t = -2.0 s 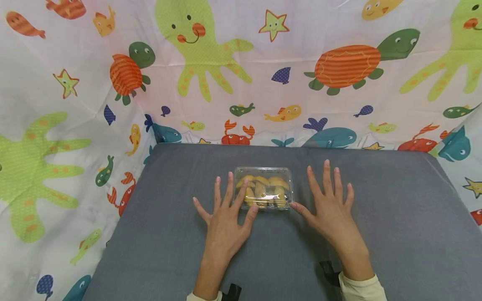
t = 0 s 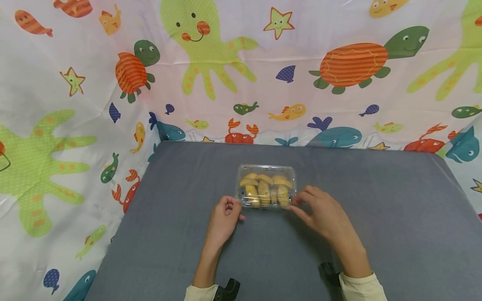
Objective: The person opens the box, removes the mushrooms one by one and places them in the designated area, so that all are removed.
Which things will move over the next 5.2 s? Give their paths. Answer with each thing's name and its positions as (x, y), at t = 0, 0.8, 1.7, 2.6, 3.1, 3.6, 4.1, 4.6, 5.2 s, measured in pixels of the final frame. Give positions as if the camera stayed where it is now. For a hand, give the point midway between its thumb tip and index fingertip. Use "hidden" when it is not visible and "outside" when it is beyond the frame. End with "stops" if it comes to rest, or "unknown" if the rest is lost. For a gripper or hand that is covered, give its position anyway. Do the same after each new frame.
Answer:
clear plastic clamshell box: (266, 187) (265, 187) (266, 186) (266, 181) (266, 179) (266, 178) stops
right hand: (293, 208) (294, 202) (298, 180) (299, 155) (298, 151) (297, 151) (295, 156) stops

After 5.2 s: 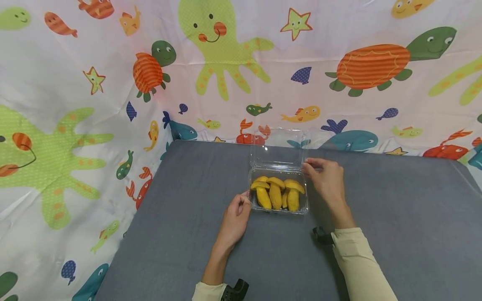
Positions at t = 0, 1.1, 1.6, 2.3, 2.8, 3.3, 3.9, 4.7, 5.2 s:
right hand: (306, 162) (307, 166) (307, 166) (310, 163) (299, 171) (298, 186) (297, 190) (297, 188) (298, 186)

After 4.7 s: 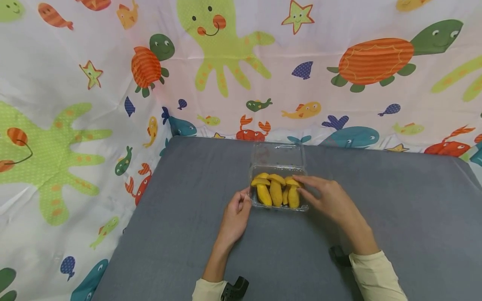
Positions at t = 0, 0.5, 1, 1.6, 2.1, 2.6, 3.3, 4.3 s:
yellow mushroom: (294, 191) (295, 190) (297, 187) (305, 183) (317, 177) (326, 172) (325, 170) (318, 170)
right hand: (297, 185) (298, 183) (303, 176) (311, 171) (323, 163) (332, 157) (330, 155) (322, 156)

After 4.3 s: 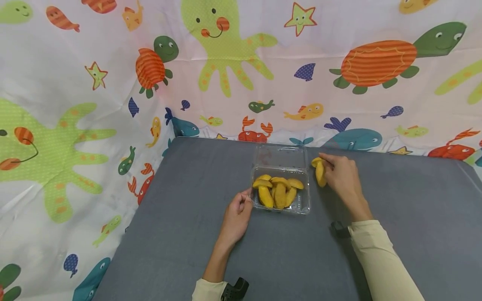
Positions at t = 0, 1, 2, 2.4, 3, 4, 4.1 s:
right hand: (324, 158) (322, 159) (322, 156) (310, 162) (293, 177) (282, 182) (281, 182)

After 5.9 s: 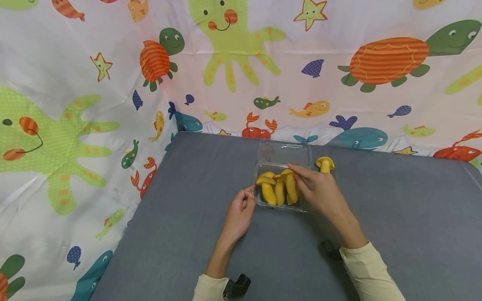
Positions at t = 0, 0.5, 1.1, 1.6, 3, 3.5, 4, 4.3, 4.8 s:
darker yellow mushroom: (290, 185) (297, 181) (316, 173) (334, 169) (354, 172) (352, 175) stops
right hand: (293, 172) (300, 168) (321, 160) (339, 155) (358, 158) (355, 159) stops

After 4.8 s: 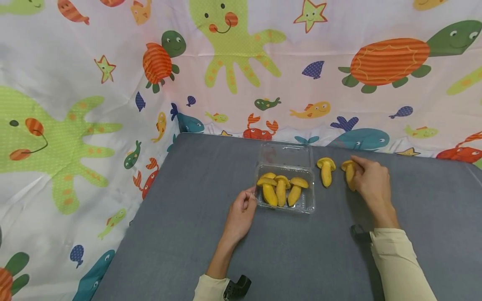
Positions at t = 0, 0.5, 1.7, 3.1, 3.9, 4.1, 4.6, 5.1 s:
bright yellow mushroom: (269, 191) (269, 191) (269, 191) (269, 191) (268, 192) (269, 192) (272, 190) (278, 186)
right hand: (355, 161) (360, 159) (306, 171) (267, 182) (266, 183) (267, 182) (271, 180) (276, 173)

